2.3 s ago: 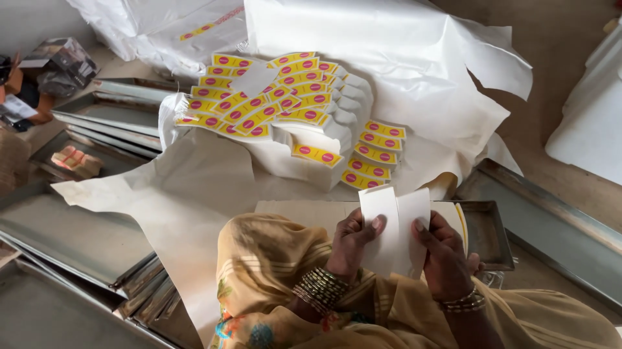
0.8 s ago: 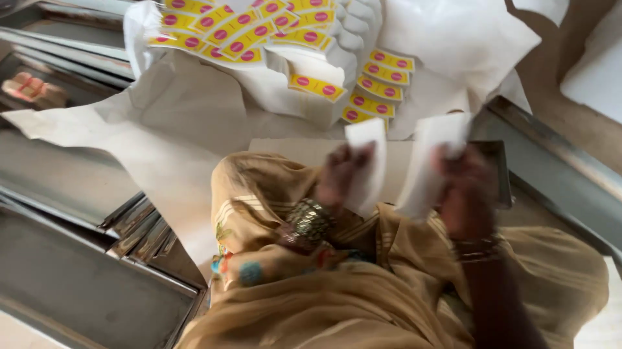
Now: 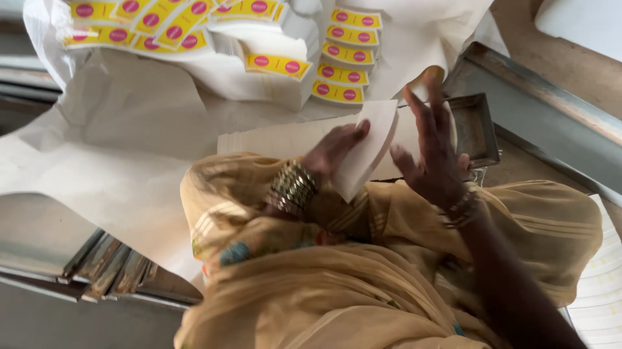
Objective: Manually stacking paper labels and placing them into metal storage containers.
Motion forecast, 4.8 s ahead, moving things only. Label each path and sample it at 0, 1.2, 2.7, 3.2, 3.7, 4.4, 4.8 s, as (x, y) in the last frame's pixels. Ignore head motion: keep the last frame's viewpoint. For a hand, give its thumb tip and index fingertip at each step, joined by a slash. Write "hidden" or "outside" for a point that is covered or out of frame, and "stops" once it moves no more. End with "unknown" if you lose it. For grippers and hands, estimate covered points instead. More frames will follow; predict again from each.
stack of yellow and pink paper labels: (367, 147) (376, 131) (380, 135) (365, 134) (371, 133) (363, 137) (369, 132)
left hand: (367, 120)/(370, 142) (347, 146)/(346, 119) (375, 151)/(377, 117) (342, 156)/(345, 123) (352, 154)/(347, 128) (337, 152)/(341, 122) (371, 144)/(360, 119)
right hand: (399, 135)/(426, 81) (387, 145)/(389, 104) (377, 150)/(386, 125) (382, 153)/(383, 111) (376, 146)/(389, 96) (381, 160)/(382, 111) (378, 151)/(387, 122)

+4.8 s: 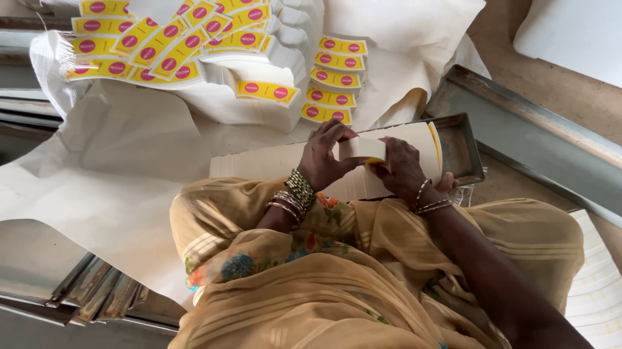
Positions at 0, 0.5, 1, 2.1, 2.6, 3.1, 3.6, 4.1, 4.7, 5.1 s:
stack of yellow and pink paper labels: (363, 150) (416, 131) (444, 151) (444, 158) stops
left hand: (364, 163)/(353, 138) (362, 149)/(343, 114) (345, 138)/(337, 118) (303, 113)/(296, 97) (283, 19)/outside (286, 34)/(264, 11) (286, 40)/(262, 14) stops
right hand: (372, 168)/(380, 141) (418, 135)/(434, 122) (440, 155)/(455, 145) (440, 170)/(461, 176) (358, 104)/(364, 101) (323, 93)/(316, 63) (320, 88)/(313, 73) (318, 76)/(316, 77) (317, 83)/(316, 78) (318, 72)/(302, 79)

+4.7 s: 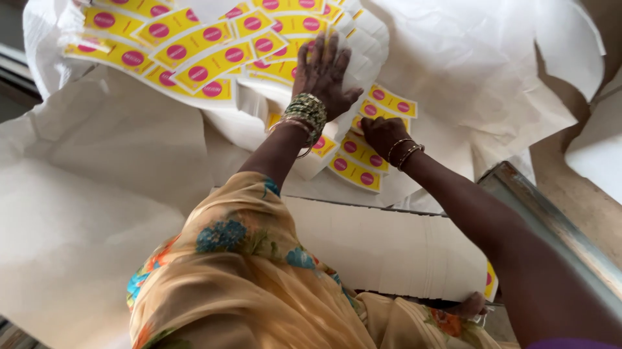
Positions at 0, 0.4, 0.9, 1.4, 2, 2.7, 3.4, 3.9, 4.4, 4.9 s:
stack of yellow and pink paper labels: (367, 127) (379, 119) (372, 126) (444, 177) (402, 224) (373, 229) (396, 246) outside (509, 256) (509, 284)
left hand: (358, 91)/(345, 48) (362, 92)/(348, 46) (357, 92)/(344, 47) (367, 87)/(352, 48) (391, 284)/(397, 258) (360, 256)/(365, 242) (396, 266)/(401, 256) (533, 280)/(536, 279) (519, 296)/(522, 287) (506, 294)/(522, 275)
right hand: (371, 133)/(372, 127) (376, 120)/(353, 120) (378, 131)/(375, 123) (446, 181)/(441, 174) (419, 257)/(410, 258) (412, 271)/(415, 259) (434, 286)/(439, 282) outside (526, 283)/(526, 279) (503, 291)/(512, 291)

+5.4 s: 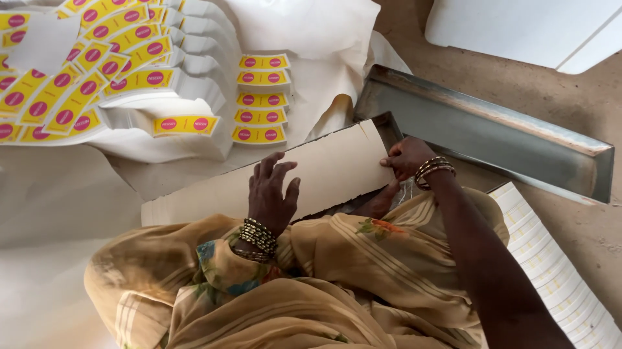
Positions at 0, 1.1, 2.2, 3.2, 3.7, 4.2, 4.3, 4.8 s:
stack of yellow and pink paper labels: (378, 150) (363, 145) stops
stack of yellow and pink paper labels: hidden (254, 70) (254, 70) (252, 78) (283, 45) (271, 152) (260, 153) (283, 166)
left hand: (297, 182)/(294, 165) (162, 46)/(149, 37) (190, 60)/(157, 35) (189, 64)/(160, 40) (194, 65)/(159, 37) (268, 161)/(281, 172) (260, 165)/(260, 150) (240, 160)/(252, 152)
right hand: (381, 162)/(389, 165) (309, 99)/(320, 99) (251, 76)/(241, 62) (257, 78)/(249, 72) (280, 51)/(292, 39) (267, 168)/(286, 155) (250, 179)/(268, 147) (280, 159)/(280, 150)

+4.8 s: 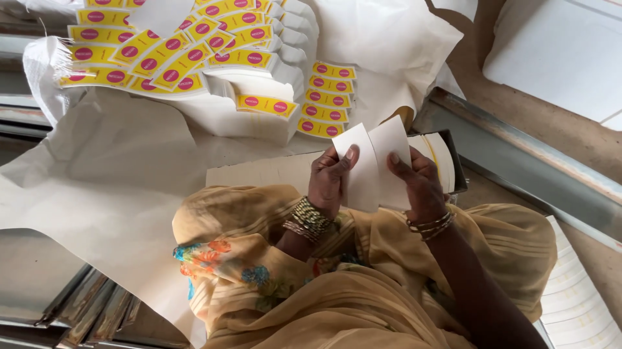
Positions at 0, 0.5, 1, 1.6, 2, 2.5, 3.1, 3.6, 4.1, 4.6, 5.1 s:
stack of yellow and pink paper labels: (374, 165) (367, 160) (368, 180) (478, 144) (350, 165) (348, 175) (355, 167) (353, 164) (354, 165) (363, 163) (358, 161)
left hand: (351, 149)/(358, 145) (369, 171)/(360, 158) (356, 155)/(360, 154) (250, 132)/(256, 124) (332, 142)/(342, 142) (348, 148)/(355, 163) (339, 190)/(340, 165) (328, 180)/(330, 158) (345, 180)/(337, 154) (353, 172)/(345, 150) (341, 174)/(340, 153)
right hand: (392, 156)/(385, 149) (369, 170)/(386, 161) (384, 165)/(390, 162) (400, 145)/(385, 151) (354, 141)/(351, 142) (376, 193)/(367, 142) (365, 179)/(370, 159) (366, 177)/(372, 146) (365, 181)/(371, 146) (375, 177)/(384, 156) (379, 173)/(382, 145)

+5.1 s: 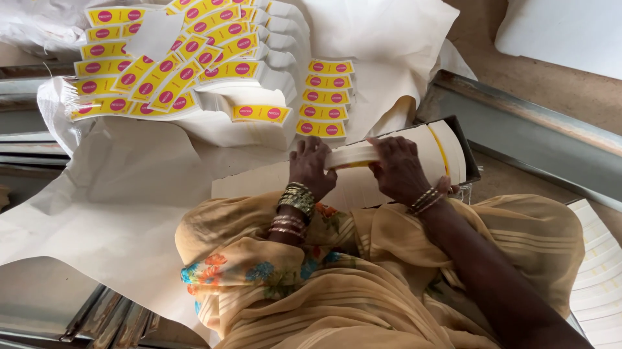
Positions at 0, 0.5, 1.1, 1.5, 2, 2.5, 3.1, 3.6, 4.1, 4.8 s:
stack of yellow and pink paper labels: (351, 156) (353, 155) (362, 154) (363, 163) (548, 126) (480, 126) (451, 157) (454, 140) stops
left hand: (334, 171)/(330, 150) (340, 167)/(334, 142) (345, 168)/(336, 150) (351, 167)/(350, 152) (475, 148)/(480, 136) (473, 152)/(466, 150) (461, 149)/(462, 114) (445, 159)/(449, 122) (255, 72)/(238, 62) (262, 67)/(245, 49)
right hand: (372, 166)/(370, 137) (364, 179)/(370, 132) (375, 163)/(380, 125) (385, 176)/(385, 154) (567, 134)/(585, 135) (503, 142)/(518, 134) (456, 164)/(471, 165) (461, 163)/(476, 169) (395, 115)/(400, 115) (316, 137)/(300, 116)

